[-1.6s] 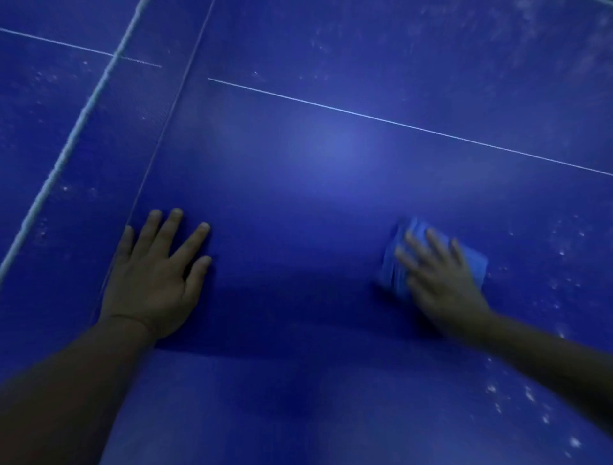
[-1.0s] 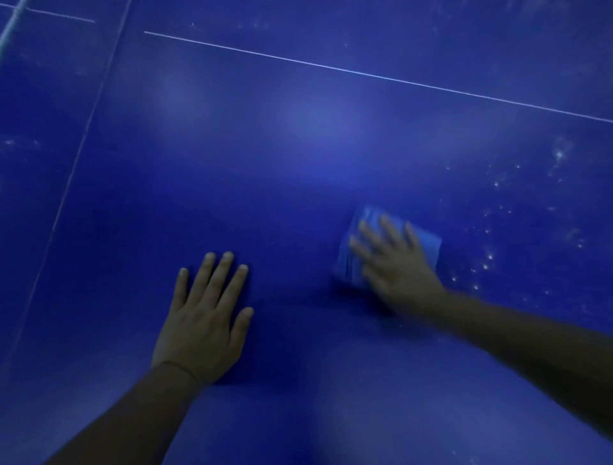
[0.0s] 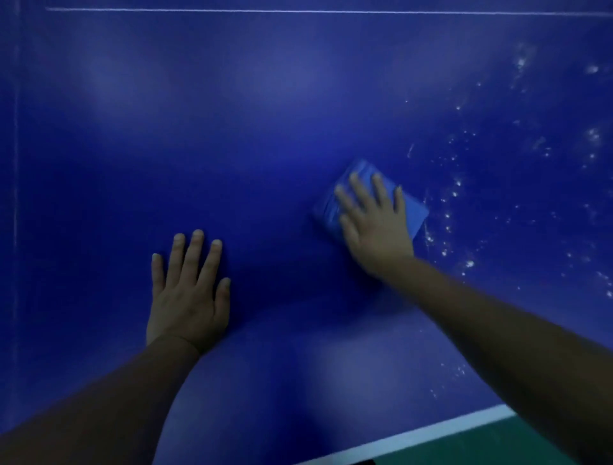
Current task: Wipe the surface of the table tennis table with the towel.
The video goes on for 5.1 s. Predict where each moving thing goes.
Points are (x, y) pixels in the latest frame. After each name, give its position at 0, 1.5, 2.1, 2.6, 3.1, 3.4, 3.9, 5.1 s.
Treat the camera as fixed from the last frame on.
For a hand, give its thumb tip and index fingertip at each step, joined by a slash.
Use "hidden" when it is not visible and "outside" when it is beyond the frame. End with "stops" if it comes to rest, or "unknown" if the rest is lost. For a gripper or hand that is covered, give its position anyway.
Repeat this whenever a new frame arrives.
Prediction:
folded blue towel: (370, 210) (387, 343) (334, 375) (371, 362) (450, 381) (505, 388) (524, 375) (473, 328)
left hand: (224, 279)/(211, 241) (223, 278)/(209, 241) (224, 278)/(211, 240) (226, 279)/(210, 240) (283, 365)/(278, 318) (314, 388)/(306, 338) (315, 387)/(307, 338) (392, 414)/(366, 367)
right hand: (345, 215)/(343, 188) (361, 332)/(370, 298) (309, 388)/(298, 351) (343, 353)/(356, 317) (431, 357)/(451, 331) (486, 369)/(497, 340) (503, 354)/(519, 330) (450, 318)/(457, 287)

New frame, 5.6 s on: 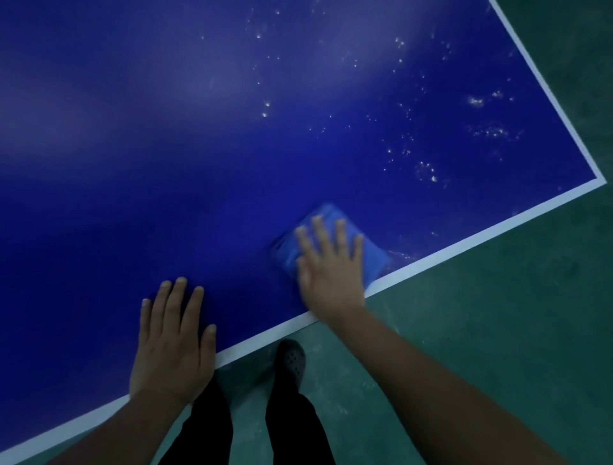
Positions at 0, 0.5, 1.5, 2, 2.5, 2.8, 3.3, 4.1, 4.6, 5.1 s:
folded blue towel: (330, 254) (324, 254) (348, 268) (463, 267) (469, 244) (331, 248) (294, 259) (235, 125) (258, 78) (291, 61)
left hand: (210, 325)/(194, 292) (209, 324)/(194, 292) (207, 325)/(192, 291) (208, 325)/(192, 291) (208, 325)/(192, 290) (206, 324)/(193, 290) (205, 324)/(193, 290) (174, 190)/(148, 175) (175, 188)/(151, 177) (175, 191)/(152, 178)
right hand: (304, 260)/(305, 230) (297, 261)/(295, 231) (320, 274)/(322, 244) (476, 255)/(481, 254) (481, 226)/(485, 234) (312, 240)/(317, 221) (273, 260)/(274, 235) (221, 138)/(208, 126) (239, 89)/(228, 73) (267, 61)/(268, 48)

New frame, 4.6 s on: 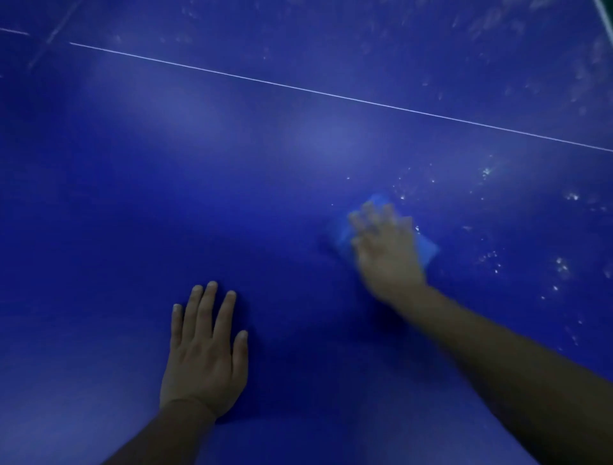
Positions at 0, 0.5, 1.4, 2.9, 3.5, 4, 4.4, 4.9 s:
folded blue towel: (383, 240) (426, 238) (384, 192) (426, 134) (458, 149) (403, 152) (391, 159) (443, 254)
left hand: (242, 330)/(228, 295) (240, 331)/(229, 296) (240, 333)/(226, 299) (248, 244)/(230, 223) (250, 242)/(230, 222) stops
right hand: (358, 242)/(355, 219) (400, 229)/(407, 210) (359, 184)/(373, 163) (405, 115)/(420, 105) (438, 128)/(456, 120) (380, 146)/(384, 128) (367, 167)/(364, 150) (420, 278)/(403, 251)

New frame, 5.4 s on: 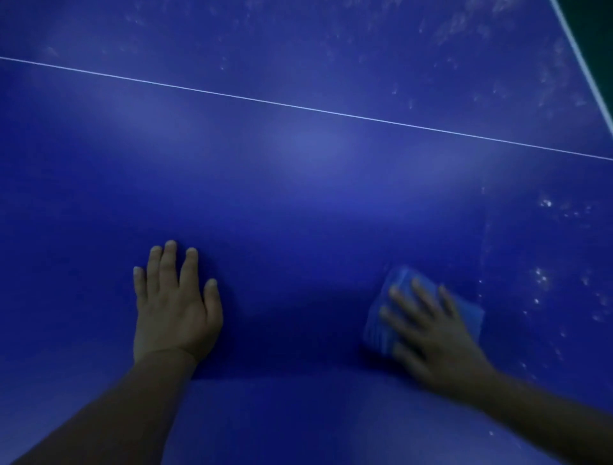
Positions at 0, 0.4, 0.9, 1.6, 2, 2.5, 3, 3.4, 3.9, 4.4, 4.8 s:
folded blue towel: (422, 319) (419, 275) (448, 274) outside (389, 408) outside outside (454, 445) outside outside outside
left hand: (212, 280)/(188, 248) (208, 335)/(192, 296) outside/(217, 446) outside/(216, 446) outside/(214, 458) outside outside outside outside outside outside
right hand: (391, 342)/(379, 305) (382, 280)/(379, 245) (412, 264)/(415, 233) outside/(366, 456) (340, 396)/(351, 351) outside outside (422, 421)/(437, 383) outside outside outside/(513, 461)

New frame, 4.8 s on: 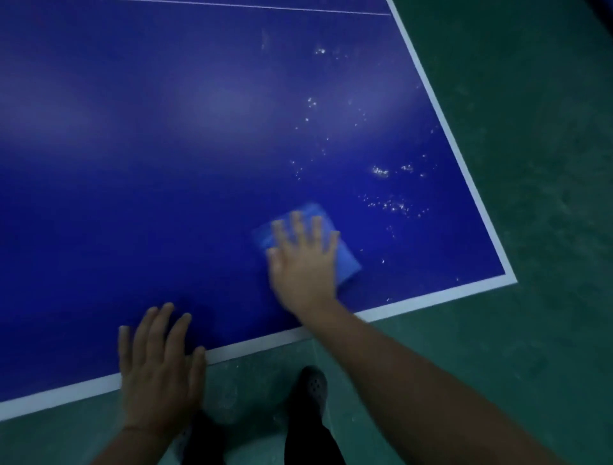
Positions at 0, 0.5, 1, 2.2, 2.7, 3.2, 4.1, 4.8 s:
folded blue towel: (307, 251) (460, 215) (441, 206) (498, 260) (477, 229) (466, 198) (425, 271) (382, 268)
left hand: (199, 340)/(177, 323) (304, 299)/(273, 285) (305, 299)/(274, 285) (332, 299)/(319, 279) (358, 303)/(339, 283) (365, 298)/(338, 282) (341, 322)/(319, 299) (260, 379)/(232, 354)
right hand: (276, 250)/(283, 223) (441, 195)/(454, 183) (419, 196)/(422, 177) (478, 244)/(485, 226) (456, 214)/(462, 196) (445, 191)/(447, 174) (422, 280)/(405, 257) (374, 272)/(358, 253)

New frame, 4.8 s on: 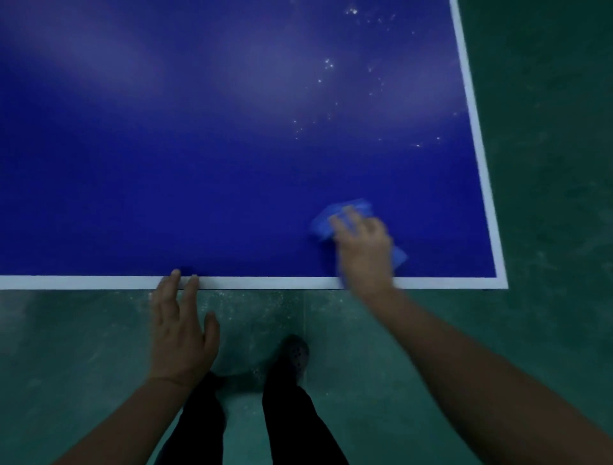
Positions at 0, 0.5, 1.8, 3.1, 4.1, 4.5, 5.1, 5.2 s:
folded blue towel: (357, 240) (241, 250) (297, 79) (241, 68) (279, 45) (384, 13) (336, 14) (284, 9)
left hand: (212, 311)/(195, 284) (173, 315)/(158, 287) (200, 118)/(193, 102) (196, 119)/(189, 104) (203, 43)/(193, 38) (209, 51)/(200, 45) stops
right hand: (349, 242)/(337, 221) (225, 266)/(214, 245) (273, 80)/(270, 61) (213, 68)/(215, 52) (255, 37)/(261, 17) outside (314, 7)/outside (261, 3)/outside

